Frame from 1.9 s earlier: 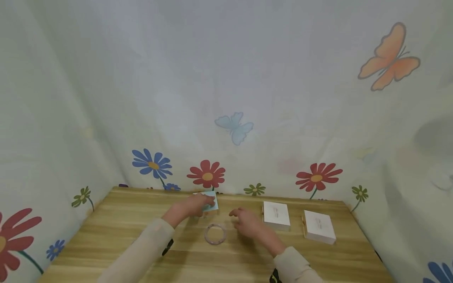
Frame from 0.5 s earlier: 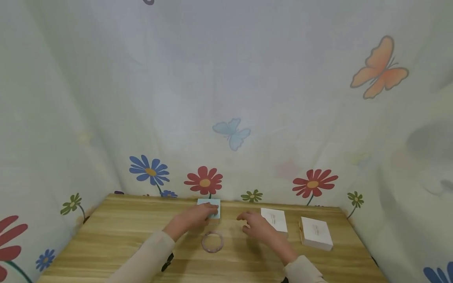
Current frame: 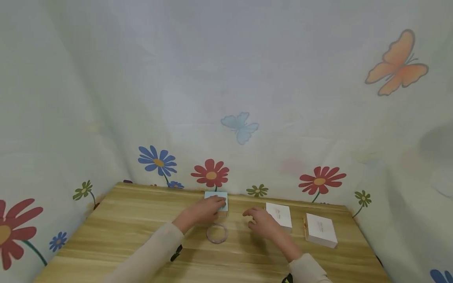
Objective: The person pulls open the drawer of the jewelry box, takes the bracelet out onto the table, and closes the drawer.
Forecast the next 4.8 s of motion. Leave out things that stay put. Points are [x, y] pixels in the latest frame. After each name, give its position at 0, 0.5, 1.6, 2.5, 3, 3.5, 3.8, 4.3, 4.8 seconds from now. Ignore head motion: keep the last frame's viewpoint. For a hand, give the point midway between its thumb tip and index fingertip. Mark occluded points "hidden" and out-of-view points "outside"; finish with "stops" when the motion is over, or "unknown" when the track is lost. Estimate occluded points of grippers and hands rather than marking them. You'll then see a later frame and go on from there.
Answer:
white jewelry box with drawer: [280, 216] [280, 216] [280, 216] [280, 217] [279, 217] [278, 215] [277, 213] [273, 213] [269, 214]
left hand: [217, 207] [224, 209] [245, 214] [275, 215] [278, 219] [276, 217] [275, 216] [271, 211] [261, 209]
right hand: [241, 217] [257, 215] [284, 223] [289, 224] [287, 228] [284, 227] [283, 230] stops

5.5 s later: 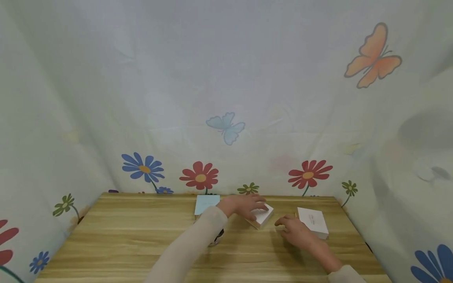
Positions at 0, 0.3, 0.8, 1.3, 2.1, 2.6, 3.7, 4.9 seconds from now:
white jewelry box with drawer: [258, 213] [259, 213] [259, 213] [257, 211] [251, 212] [251, 213] [249, 214] [245, 211]
left hand: [256, 213] [255, 214] [258, 215] [258, 212] [254, 206] [250, 216] [250, 216] [246, 217]
right hand: [273, 227] [273, 227] [273, 229] [274, 231] [275, 230] [276, 231] [273, 230] [261, 215]

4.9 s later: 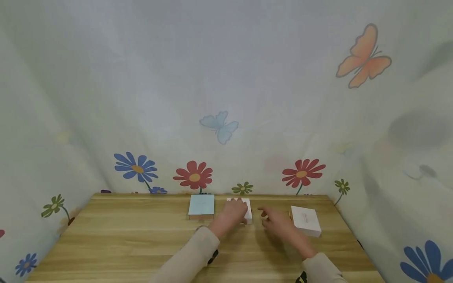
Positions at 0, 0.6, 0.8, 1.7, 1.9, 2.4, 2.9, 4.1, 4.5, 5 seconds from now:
right hand: [255, 214] [249, 209] [246, 207] [247, 209] [246, 209] [248, 209] [255, 209] [264, 208] [266, 205] [252, 203]

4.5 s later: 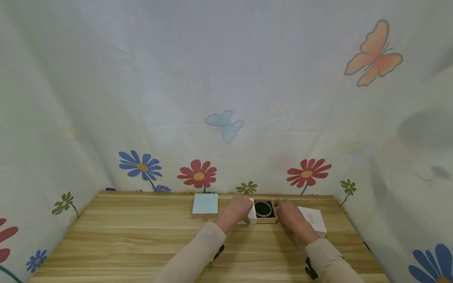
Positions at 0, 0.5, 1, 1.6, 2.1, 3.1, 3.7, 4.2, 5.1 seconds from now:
right hand: [270, 205] [256, 202] [251, 205] [250, 205] [252, 208] [251, 210] [252, 209] [252, 207] [257, 212]

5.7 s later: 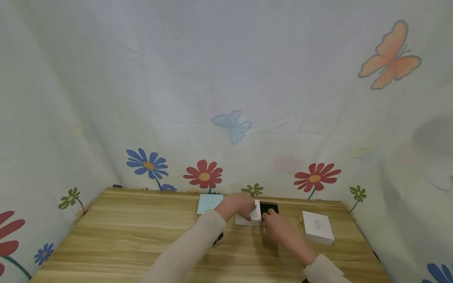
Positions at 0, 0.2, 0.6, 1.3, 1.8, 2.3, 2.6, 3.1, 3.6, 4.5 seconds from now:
pale purple bangle bracelet: [269, 224] [269, 225] [266, 228] [258, 235] [255, 237] [254, 237] [255, 237] [258, 239] stops
right hand: [258, 222] [258, 223] [256, 229] [248, 237] [244, 234] [243, 235] [243, 236] [248, 228] [268, 210] [275, 213]

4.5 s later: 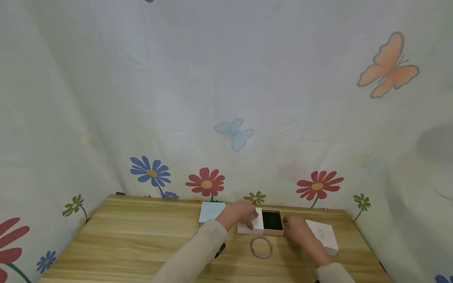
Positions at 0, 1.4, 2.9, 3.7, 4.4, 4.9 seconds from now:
right hand: [278, 221] [278, 223] [267, 221] [259, 220] [259, 221] [260, 225]

